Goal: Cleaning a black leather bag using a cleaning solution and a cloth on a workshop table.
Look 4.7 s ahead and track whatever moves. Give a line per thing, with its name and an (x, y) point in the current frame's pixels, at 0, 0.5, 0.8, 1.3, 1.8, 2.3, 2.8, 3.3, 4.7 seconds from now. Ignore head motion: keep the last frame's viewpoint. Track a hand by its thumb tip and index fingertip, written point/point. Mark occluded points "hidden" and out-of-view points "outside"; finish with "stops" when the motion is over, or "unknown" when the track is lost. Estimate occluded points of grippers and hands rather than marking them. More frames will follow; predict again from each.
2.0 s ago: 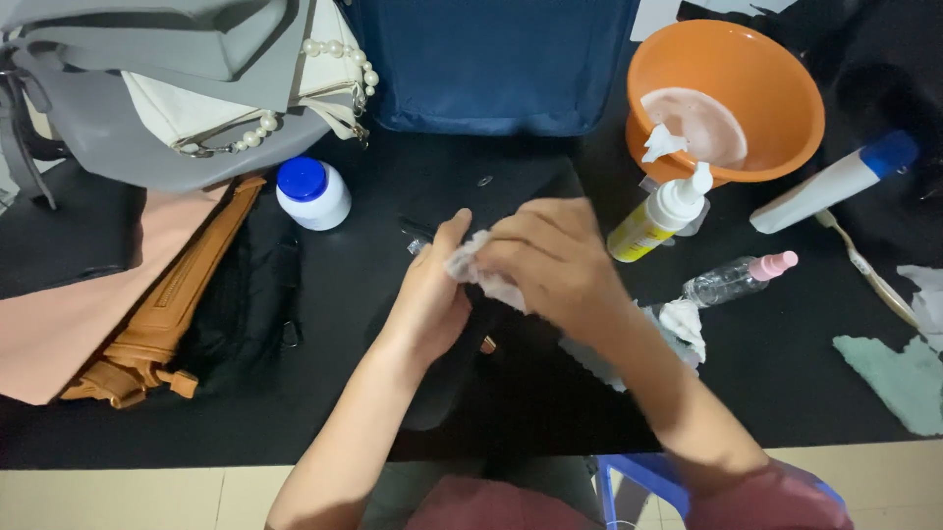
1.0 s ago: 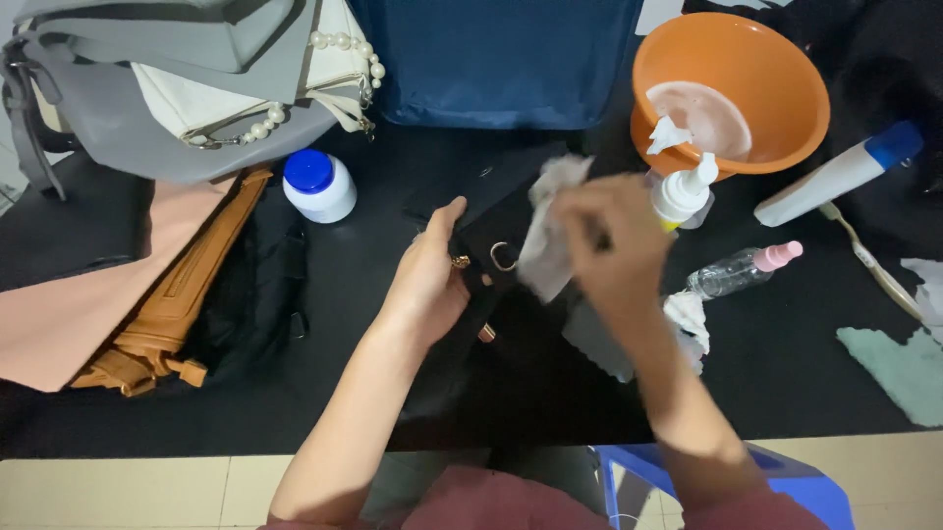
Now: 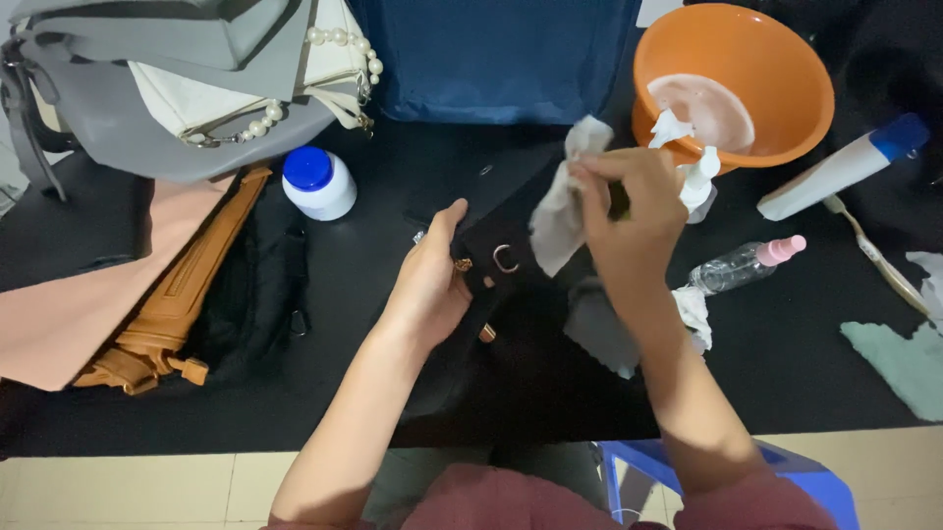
white wipe: (563, 202) (538, 248) (543, 255) (507, 294) (571, 243) (572, 225) (500, 217) (492, 231) (523, 236)
right hand: (569, 170)/(572, 180) (554, 223)/(559, 234) (556, 236)/(564, 250) (524, 293)/(531, 285) (578, 241)/(586, 242) (570, 264)/(575, 215) (503, 273)/(501, 229) (510, 216)/(520, 226) (516, 238)/(521, 219)

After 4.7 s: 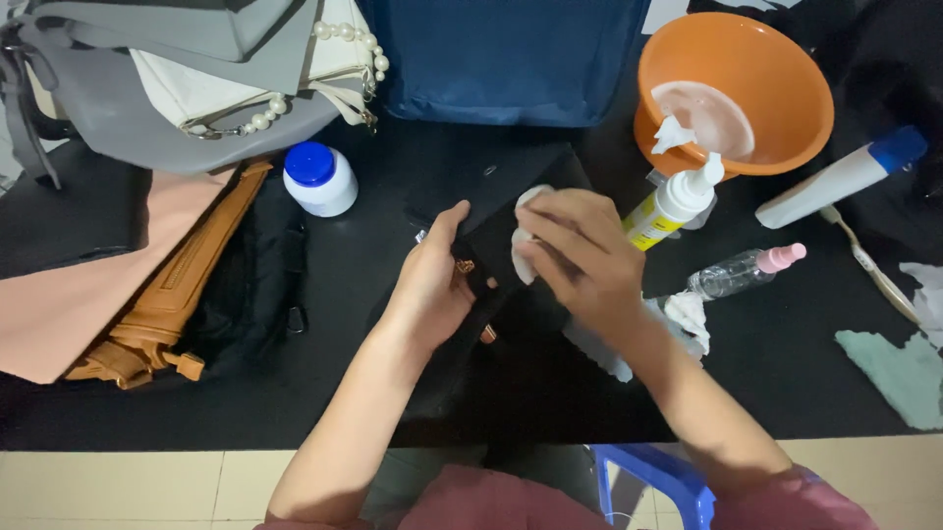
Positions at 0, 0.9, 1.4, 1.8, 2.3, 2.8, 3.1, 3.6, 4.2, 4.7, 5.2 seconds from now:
black leather bag: (494, 247) (502, 244) (509, 245) (508, 248) (510, 242) (482, 258) (510, 247) (506, 247) (507, 248) (499, 248) (491, 266)
white wipe: (526, 233) (577, 198) (585, 227) (572, 246) (565, 245) (558, 217) (570, 204) (560, 191) (565, 179) (554, 180) (505, 224)
right hand: (518, 234)/(524, 215) (567, 192)/(567, 199) (578, 231)/(575, 238) (557, 261)/(568, 251) (535, 287)/(540, 271) (527, 314)/(496, 250) (580, 234)/(549, 205) (562, 188)/(563, 180) (551, 181)/(562, 191) (541, 192)/(522, 213) (502, 224)/(506, 239)

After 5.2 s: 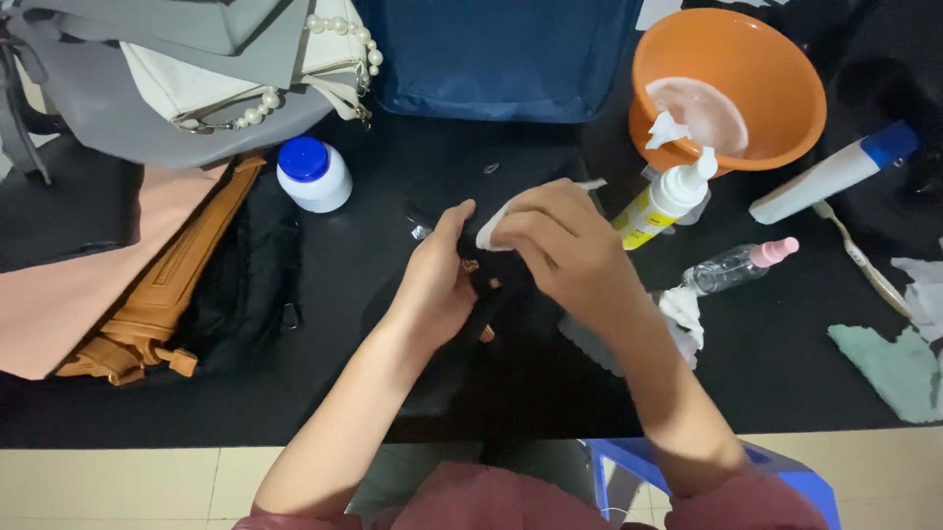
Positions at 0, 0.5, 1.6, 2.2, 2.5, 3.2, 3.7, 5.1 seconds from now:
black leather bag: (489, 261) (486, 258) (511, 232) (508, 235) (506, 244) (494, 238) (489, 242) (488, 233)
white wipe: (504, 218) (508, 206) (494, 268) (542, 279) (544, 216) (537, 186) (522, 203) (534, 172)
left hand: (472, 192)/(473, 215) (471, 197)/(472, 219) (478, 193)/(480, 213) (473, 195)/(483, 213) (479, 198)/(484, 216) (460, 195)/(472, 213) (461, 193)/(468, 214) (452, 193)/(458, 206)
right hand: (501, 217)/(505, 233) (502, 213)/(501, 227) (492, 282)/(487, 282) (553, 256)/(553, 256) (543, 215)/(548, 219) (530, 177)/(539, 185) (508, 201)/(516, 212) (528, 171)/(536, 180)

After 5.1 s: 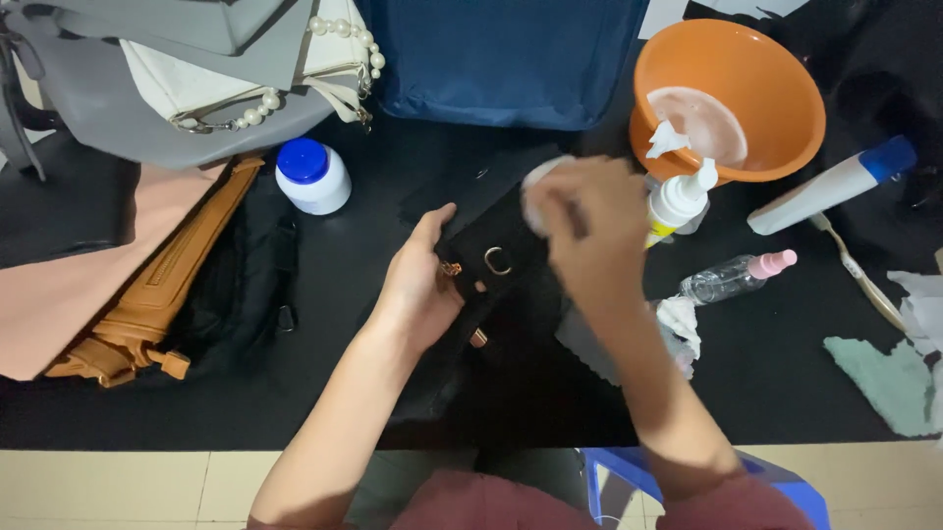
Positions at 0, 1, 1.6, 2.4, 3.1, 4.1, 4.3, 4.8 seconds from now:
black leather bag: (491, 246) (504, 252) (500, 254) (501, 261) (499, 263) (481, 279) (478, 278) (492, 267)
white wipe: (541, 188) (583, 193) (593, 266) (755, 373) stops
gray and pink cloth: (585, 342) (585, 342) (585, 342) (585, 342) (626, 233) (520, 242) (520, 245) (554, 212)
left hand: (456, 205)/(460, 217) (474, 198)/(477, 220) (456, 210)/(466, 223) (448, 226)/(471, 236) stops
right hand: (533, 185)/(541, 195) (574, 182)/(585, 193) (597, 220)/(602, 222) (767, 332)/(763, 335) (609, 267)/(615, 264) (477, 324)/(492, 259) (493, 321)/(492, 269) (529, 277)/(529, 242)

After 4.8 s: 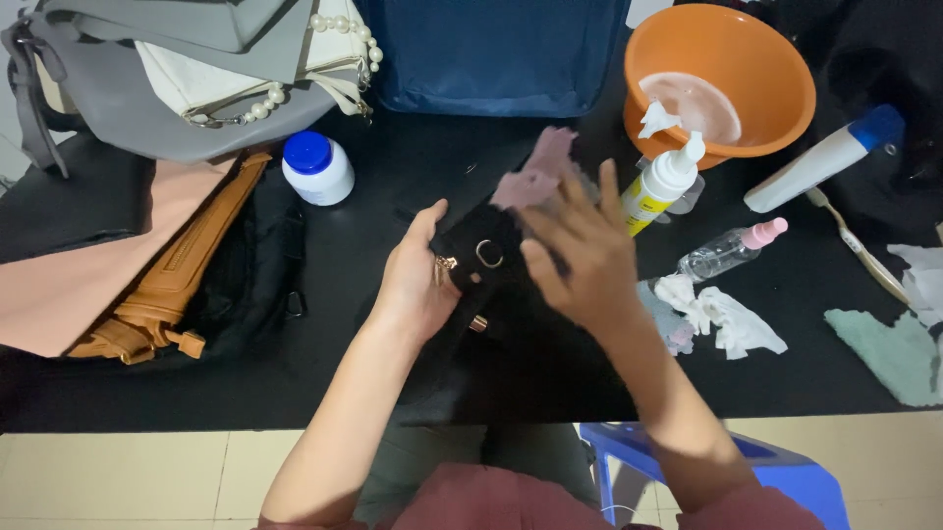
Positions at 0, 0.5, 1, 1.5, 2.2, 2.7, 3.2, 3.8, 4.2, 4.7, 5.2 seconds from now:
black leather bag: (486, 240) (484, 239) (489, 241) (487, 243) (488, 242) (485, 237) (484, 236) (473, 234) (476, 234) (474, 232) (469, 231)
gray and pink cloth: (539, 177) (540, 205) (557, 175) (544, 238) (543, 255) (538, 256) (537, 256) (535, 204) (522, 234) (526, 229) (524, 217)
left hand: (448, 203)/(465, 218) (454, 196)/(469, 211) (453, 204)/(469, 219) (455, 201)/(469, 214) (464, 269)/(464, 224) (460, 224)/(484, 225) (471, 202)/(454, 235) (449, 221)/(454, 234) (456, 221)/(449, 242) (456, 229)/(465, 231) (446, 230)/(467, 236)
right hand: (519, 243)/(519, 211) (529, 300)/(511, 235) (562, 240)/(535, 202) (515, 333)/(517, 257) (524, 317)/(532, 253) (527, 307)/(536, 254) (468, 332)/(523, 254) (495, 266)/(502, 219) (460, 298)/(495, 239) (462, 293)/(493, 234) (468, 281)/(499, 222)

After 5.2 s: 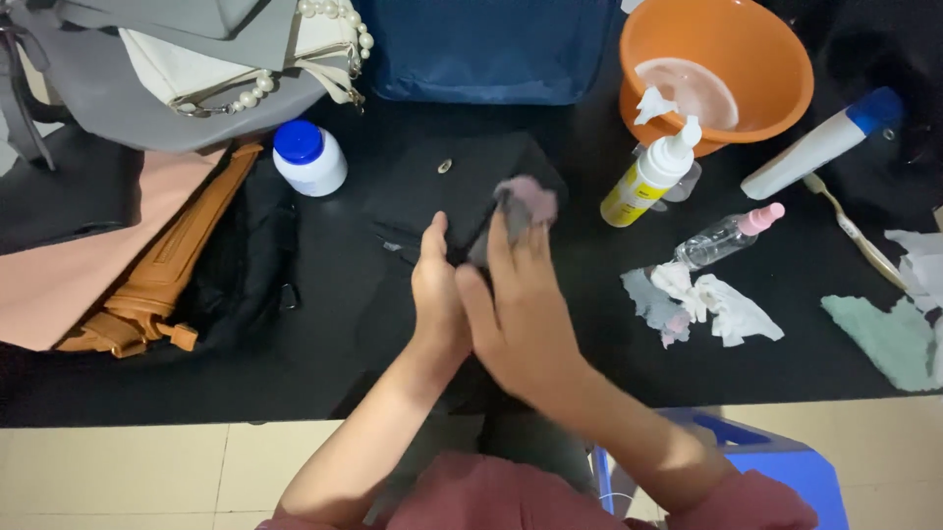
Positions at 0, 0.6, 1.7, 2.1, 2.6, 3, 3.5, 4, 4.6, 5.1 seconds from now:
black leather bag: (466, 221) (464, 217) (460, 216) (480, 216) (512, 195) (512, 197) (468, 192) stops
gray and pink cloth: (522, 205) (540, 188) (504, 157) (587, 205) (613, 280) (607, 290) (597, 284) (612, 295) stops
left hand: (442, 220)/(463, 225) (430, 211)/(467, 195) (412, 205)/(457, 186) (386, 157)/(448, 164) (456, 114)/(481, 149) (494, 259)/(515, 206) (421, 251)/(430, 239) (503, 386)/(499, 315) (335, 153)/(270, 143) (349, 173)/(264, 138)
right hand: (465, 270)/(495, 210) (492, 251)/(508, 208) (474, 222)/(481, 159) (611, 167)/(599, 158) (616, 302)/(616, 273) (607, 307)/(602, 280) (591, 303)/(597, 273) (518, 374)/(494, 331) (480, 288)/(512, 210) (506, 263)/(540, 203)

